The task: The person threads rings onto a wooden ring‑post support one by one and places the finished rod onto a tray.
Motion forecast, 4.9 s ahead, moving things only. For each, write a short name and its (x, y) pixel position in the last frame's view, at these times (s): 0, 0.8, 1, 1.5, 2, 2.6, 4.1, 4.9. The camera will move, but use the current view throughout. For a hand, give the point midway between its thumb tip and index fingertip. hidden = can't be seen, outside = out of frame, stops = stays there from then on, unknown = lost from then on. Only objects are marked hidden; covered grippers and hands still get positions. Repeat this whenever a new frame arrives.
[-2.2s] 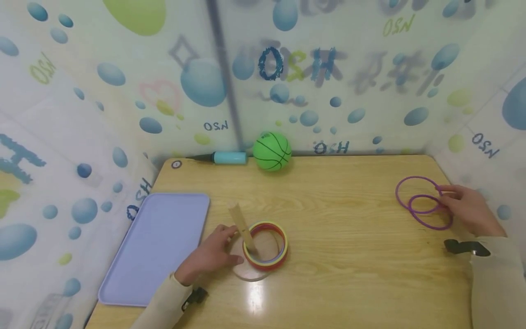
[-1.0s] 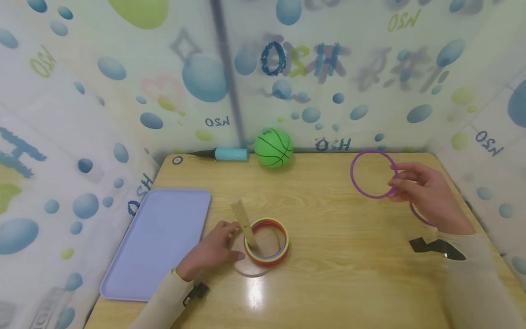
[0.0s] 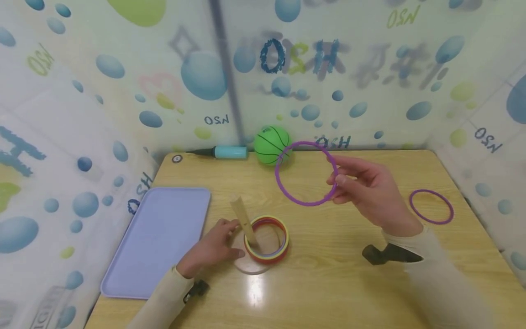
purple ring: (307, 174) (247, 206) (250, 213) (262, 225) (266, 235) stops
right hand: (330, 172) (266, 197) (267, 204) (275, 217) (278, 228) (281, 229) (344, 195) (408, 186)

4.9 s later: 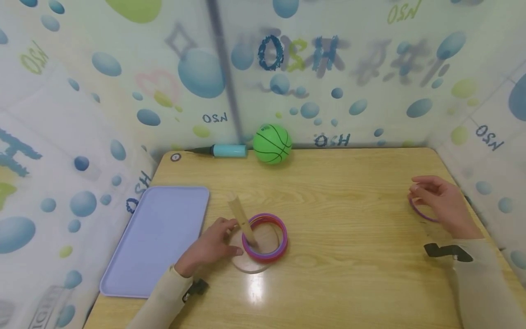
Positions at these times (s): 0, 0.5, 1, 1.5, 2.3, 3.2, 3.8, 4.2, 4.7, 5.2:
purple ring: (430, 205) (430, 205) (431, 206) (429, 211) (421, 204) (384, 186) (348, 181) (310, 179) (249, 198) (255, 217)
right hand: (408, 185) (440, 190) (447, 200) (446, 204) (435, 201) (398, 182) (366, 175) (327, 171) (271, 187) (269, 203)

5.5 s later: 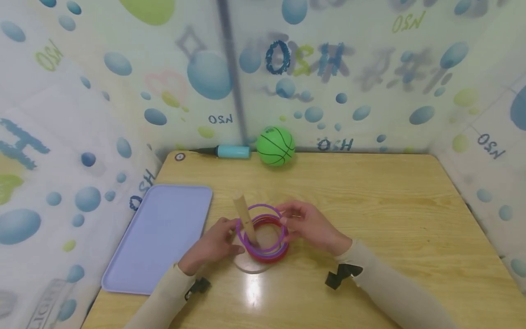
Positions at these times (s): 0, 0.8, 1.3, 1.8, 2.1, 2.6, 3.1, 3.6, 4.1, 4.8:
lavender plastic tray: (160, 238) (160, 238) (160, 238) (160, 238) (160, 238) (160, 238) (160, 238) (161, 239) (165, 239) (184, 236)
left hand: (243, 238) (242, 236) (241, 237) (235, 234) (220, 227) (182, 211) (151, 205) (133, 221) (136, 229) (146, 230)
right hand: (273, 216) (279, 224) (281, 220) (280, 214) (274, 209) (254, 218) (245, 228) stops

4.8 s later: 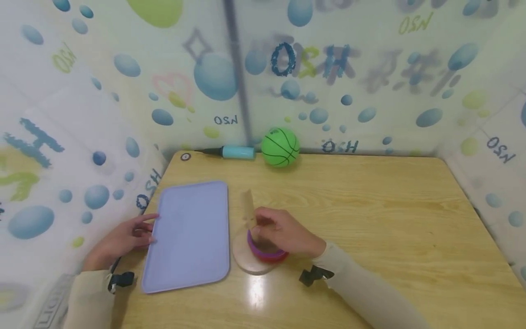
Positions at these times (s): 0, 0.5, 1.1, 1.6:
purple ring: (269, 238) (281, 224) (274, 202) (260, 205)
purple ring: (269, 236) (281, 222) (274, 200) (260, 203)
wooden ring post with stacked rings: (256, 240) (267, 226) (262, 204) (248, 204)
lavender plastic tray: (189, 235) (205, 232) (233, 229) (248, 228)
left hand: (152, 228) (169, 224) (197, 217) (213, 213)
right hand: (245, 229) (260, 213) (253, 186) (239, 188)

